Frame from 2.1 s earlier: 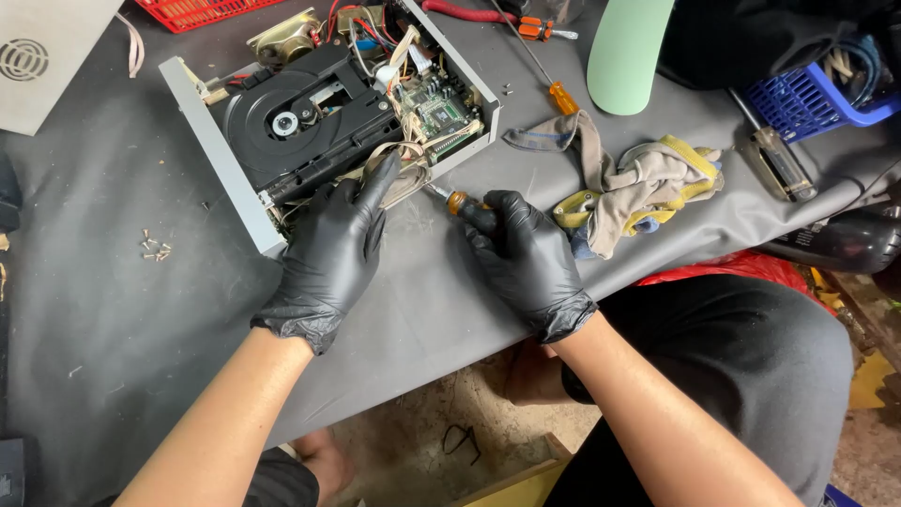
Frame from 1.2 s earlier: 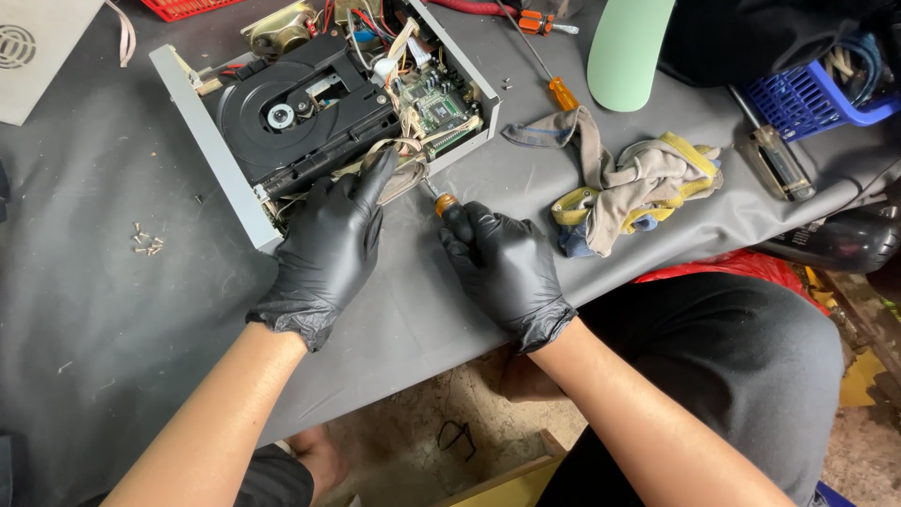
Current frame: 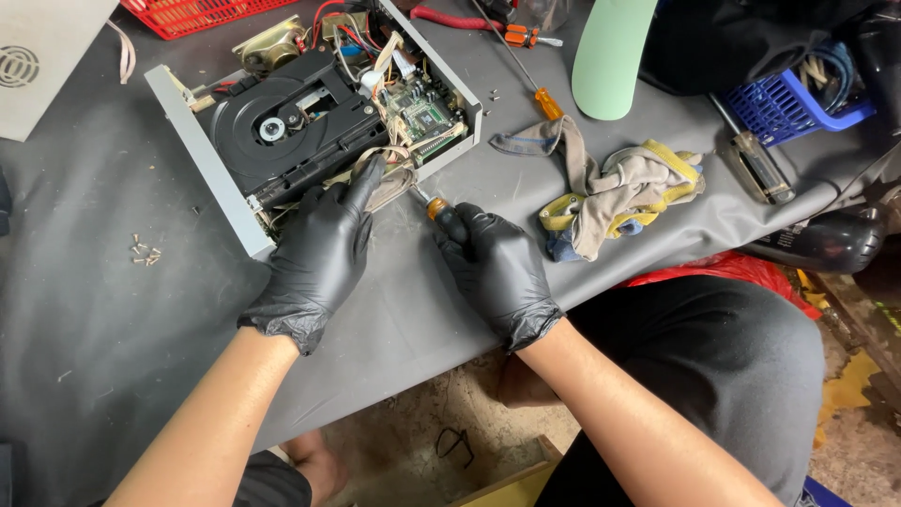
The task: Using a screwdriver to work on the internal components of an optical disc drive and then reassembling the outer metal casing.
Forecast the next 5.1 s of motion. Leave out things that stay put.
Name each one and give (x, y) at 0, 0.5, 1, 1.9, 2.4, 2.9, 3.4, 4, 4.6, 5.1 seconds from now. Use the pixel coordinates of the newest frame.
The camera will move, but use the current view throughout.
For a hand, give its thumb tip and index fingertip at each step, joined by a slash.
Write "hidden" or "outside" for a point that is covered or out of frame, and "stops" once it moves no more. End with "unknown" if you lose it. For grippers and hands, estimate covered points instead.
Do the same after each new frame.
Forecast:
stubby orange and black screwdriver: (442, 215) (439, 212) (454, 217) (461, 204) stops
small oval metal speaker: (390, 183) (391, 183) (389, 182) (377, 190) (375, 188) (375, 188) (377, 189) (371, 187) (371, 182) (377, 176)
left hand: (364, 220)/(375, 156) (366, 221)/(372, 154) (364, 220)/(372, 151) (370, 220)/(358, 138) (377, 225)/(359, 144) (374, 224)/(351, 139) (333, 209)/(328, 179) (325, 206)/(328, 206) (330, 204)/(329, 204) (334, 206)/(326, 215)
right hand: (443, 244)/(453, 211) (435, 238)/(448, 217) (459, 226)/(466, 208) (574, 91)/(568, 78) (553, 99)/(538, 84) (554, 98)/(538, 98) (560, 104)/(562, 90) (414, 212)/(413, 201) (372, 226)/(363, 219) (351, 232)/(339, 220)

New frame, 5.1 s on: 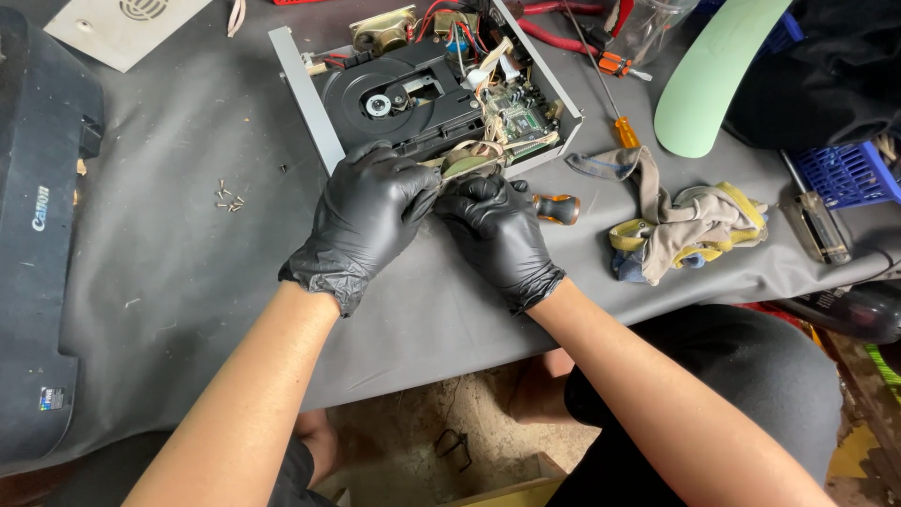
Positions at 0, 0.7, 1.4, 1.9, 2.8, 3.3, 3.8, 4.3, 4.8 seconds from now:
left hand: (431, 188)/(424, 194) (428, 192)/(423, 198) (434, 190)/(430, 196) (430, 192)/(425, 195) (431, 193)/(428, 193) (427, 192)/(428, 194) (431, 188)/(444, 179) (430, 189)/(433, 194) (427, 191)/(436, 189)
right hand: (436, 215)/(427, 202) (454, 218)/(456, 208) (452, 220)/(452, 205) (457, 217)/(454, 201) (439, 220)/(447, 212) (481, 213)/(479, 205) (477, 218)/(473, 208) (473, 222)/(466, 212) (443, 218)/(431, 205)

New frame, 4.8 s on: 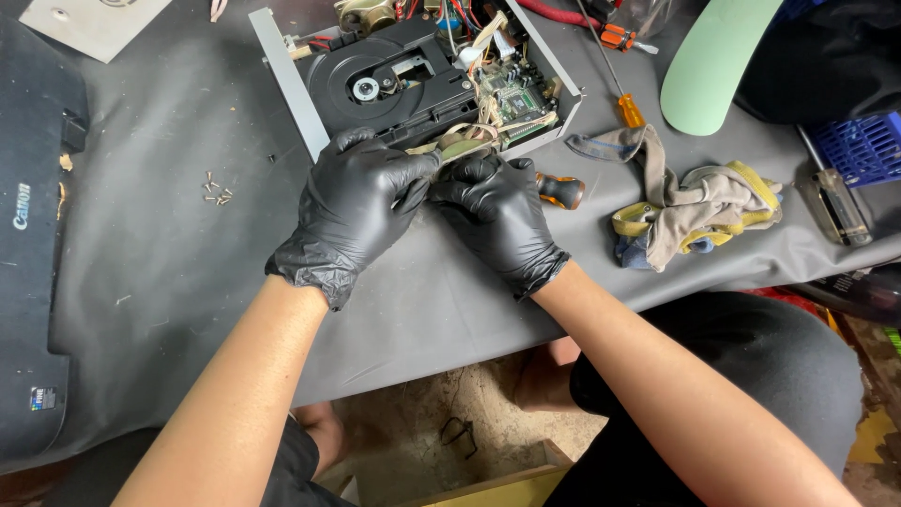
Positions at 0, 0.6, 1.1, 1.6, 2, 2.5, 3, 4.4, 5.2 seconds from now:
right hand: (431, 206)/(419, 193) (441, 201)/(443, 189) (442, 203)/(443, 190) (442, 203)/(441, 192) (445, 199)/(441, 192) (443, 199)/(441, 191) (438, 218)/(432, 208) (472, 203)/(471, 193) (442, 215)/(445, 203)

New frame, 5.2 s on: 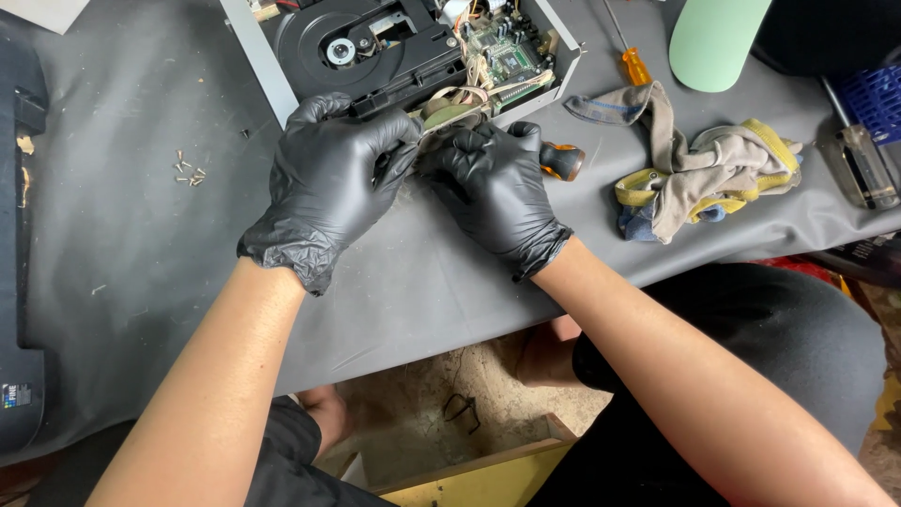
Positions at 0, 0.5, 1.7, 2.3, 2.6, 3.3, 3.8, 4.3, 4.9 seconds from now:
stubby orange and black screwdriver: (556, 159) (556, 159) (556, 159) (556, 159) (556, 159) (556, 159) (515, 182) (486, 189) (471, 206)
left hand: (399, 151)/(403, 148) (400, 156)/(402, 143) (402, 178)/(408, 135) (395, 165)/(438, 108) (414, 191)/(440, 109) (407, 167)/(439, 116) (428, 168)/(444, 115) (406, 168)/(448, 112) (401, 170)/(445, 114)
right hand: (429, 189)/(432, 175) (420, 164)/(420, 162) (431, 162)/(429, 161) (441, 155)/(446, 170) (451, 150)/(450, 156) (591, 139)/(580, 103) (500, 195)/(494, 173) (466, 201)/(460, 176) (447, 224)/(463, 195)

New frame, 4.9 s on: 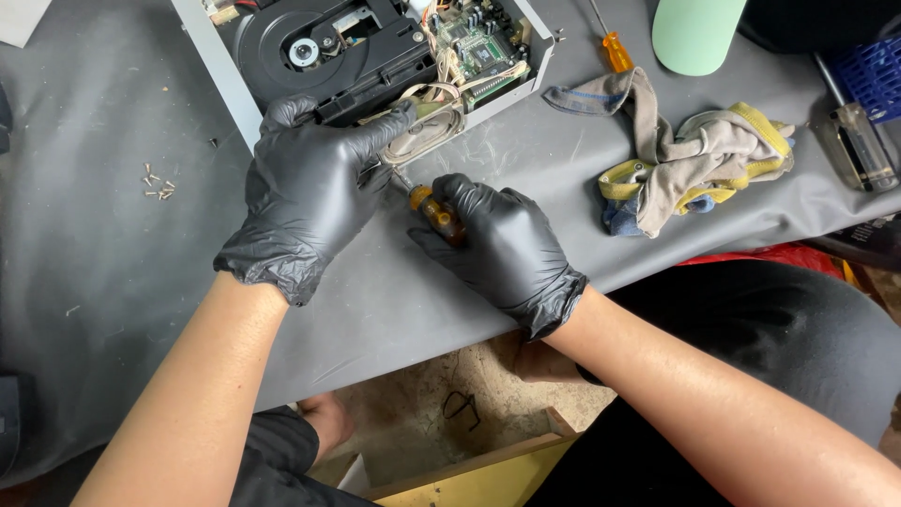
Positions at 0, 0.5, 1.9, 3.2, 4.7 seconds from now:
stubby orange and black screwdriver: (432, 210) (431, 204) (418, 212) (412, 213) (410, 217)
left hand: (370, 171)/(410, 111) (373, 175)/(407, 107) (375, 147)/(416, 108) (376, 152)/(418, 111) (368, 156)/(415, 109)
right hand: (418, 226)/(434, 195) (413, 218)/(443, 206) (432, 238)/(451, 196) (418, 241)/(442, 208) (396, 243)/(424, 210)

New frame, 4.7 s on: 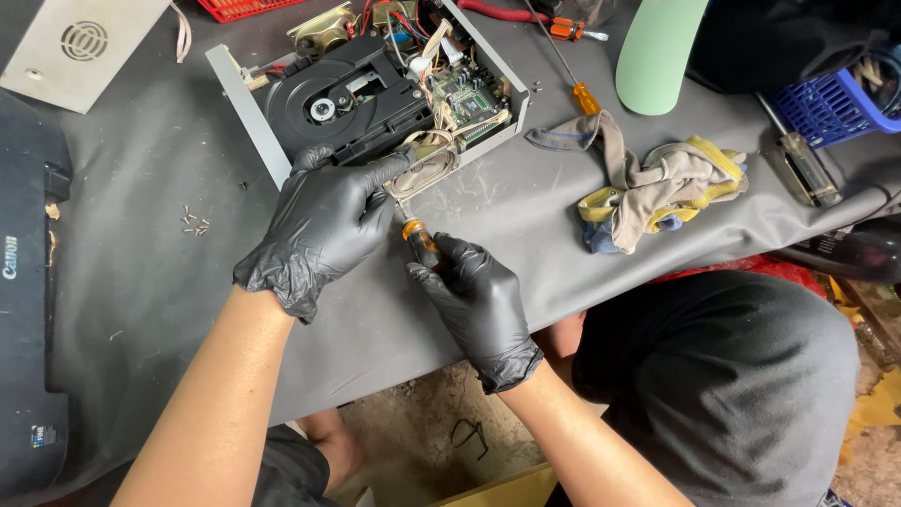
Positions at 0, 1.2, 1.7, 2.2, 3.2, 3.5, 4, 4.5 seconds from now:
right hand: (408, 266)/(431, 237) (427, 265)/(440, 236) (429, 260)/(435, 229) (432, 263)/(440, 225) (449, 262)/(461, 221) (439, 259)/(453, 225) (439, 254)/(459, 224) (424, 266)/(444, 239)

